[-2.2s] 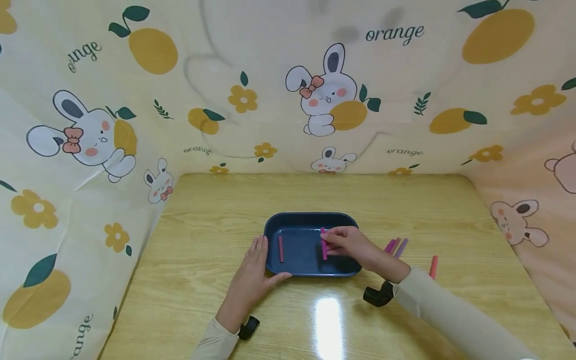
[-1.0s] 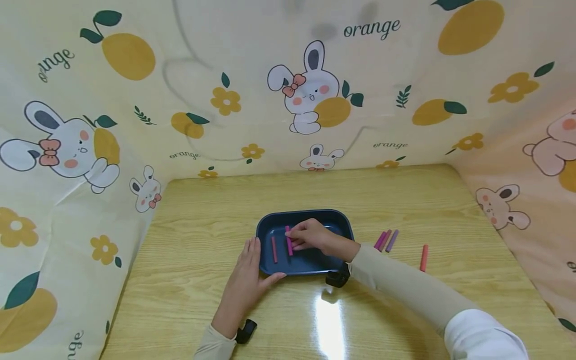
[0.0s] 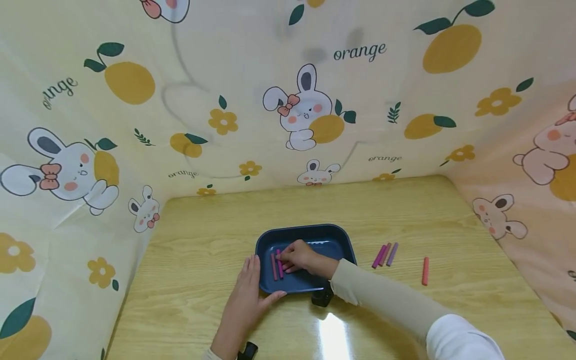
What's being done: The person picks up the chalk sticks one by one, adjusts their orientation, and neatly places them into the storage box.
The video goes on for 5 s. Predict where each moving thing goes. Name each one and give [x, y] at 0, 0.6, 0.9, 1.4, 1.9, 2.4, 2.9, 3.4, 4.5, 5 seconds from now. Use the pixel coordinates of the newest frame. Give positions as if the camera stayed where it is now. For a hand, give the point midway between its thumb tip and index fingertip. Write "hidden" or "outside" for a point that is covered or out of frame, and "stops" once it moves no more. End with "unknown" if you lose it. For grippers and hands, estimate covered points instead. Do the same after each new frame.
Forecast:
right hand: [283, 259] [283, 260] [283, 260] [283, 260] [283, 259] [283, 258] [283, 254] [292, 248] [376, 228] [411, 236]

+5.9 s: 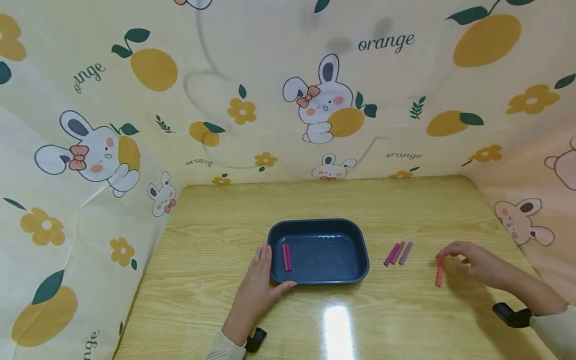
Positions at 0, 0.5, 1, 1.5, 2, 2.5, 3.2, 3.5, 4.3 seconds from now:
coral pink chalk stick: [440, 272] [440, 273] [433, 271] [430, 272] [426, 270] [427, 268] [428, 264] [423, 260] [397, 246]
right hand: [451, 262] [443, 275] [434, 275] [430, 273] [429, 271] [429, 268] [427, 258] [424, 251] [399, 238]

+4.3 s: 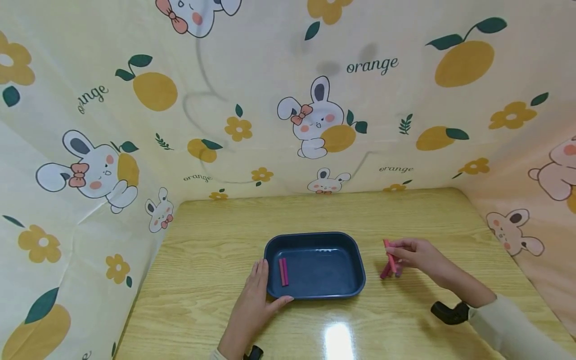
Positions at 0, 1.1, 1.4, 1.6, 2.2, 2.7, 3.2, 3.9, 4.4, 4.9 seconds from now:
coral pink chalk stick: [391, 256] [352, 256] [341, 255] [333, 256] [315, 261] [302, 263] [294, 265] [291, 269] stops
right hand: [393, 249] [356, 248] [345, 249] [337, 250] [318, 254] [306, 258] [299, 260] [294, 264] stops

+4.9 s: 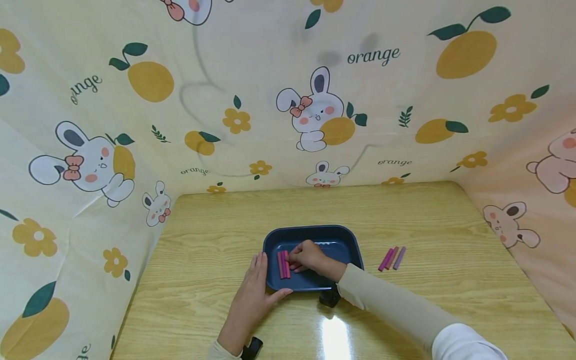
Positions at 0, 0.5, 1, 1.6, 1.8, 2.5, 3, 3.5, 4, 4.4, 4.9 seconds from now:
right hand: [292, 259] [292, 258] [295, 258] [305, 254] [313, 252] [346, 242] [377, 244] [396, 261] [403, 267] stops

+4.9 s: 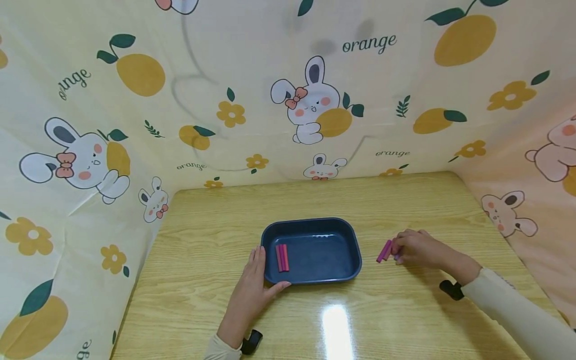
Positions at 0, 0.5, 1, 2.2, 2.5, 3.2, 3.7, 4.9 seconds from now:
light purple chalk stick: [398, 256] [400, 256] [402, 257] [406, 251] [404, 249] [394, 242] [382, 241] [342, 242]
right hand: [401, 259] [402, 256] [405, 257] [405, 249] [403, 245] [394, 234] [382, 232] [344, 233]

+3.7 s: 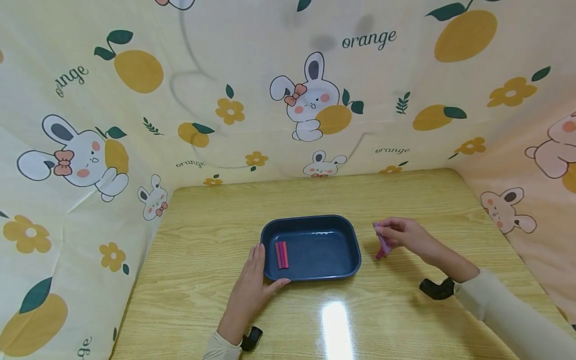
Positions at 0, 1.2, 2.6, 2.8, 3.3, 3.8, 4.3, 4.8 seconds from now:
light purple chalk stick: [382, 238] [342, 240] [306, 247] [301, 247] [295, 248] [292, 251] stops
right hand: [382, 229] [344, 230] [309, 239] [305, 239] [299, 241] [296, 243] stops

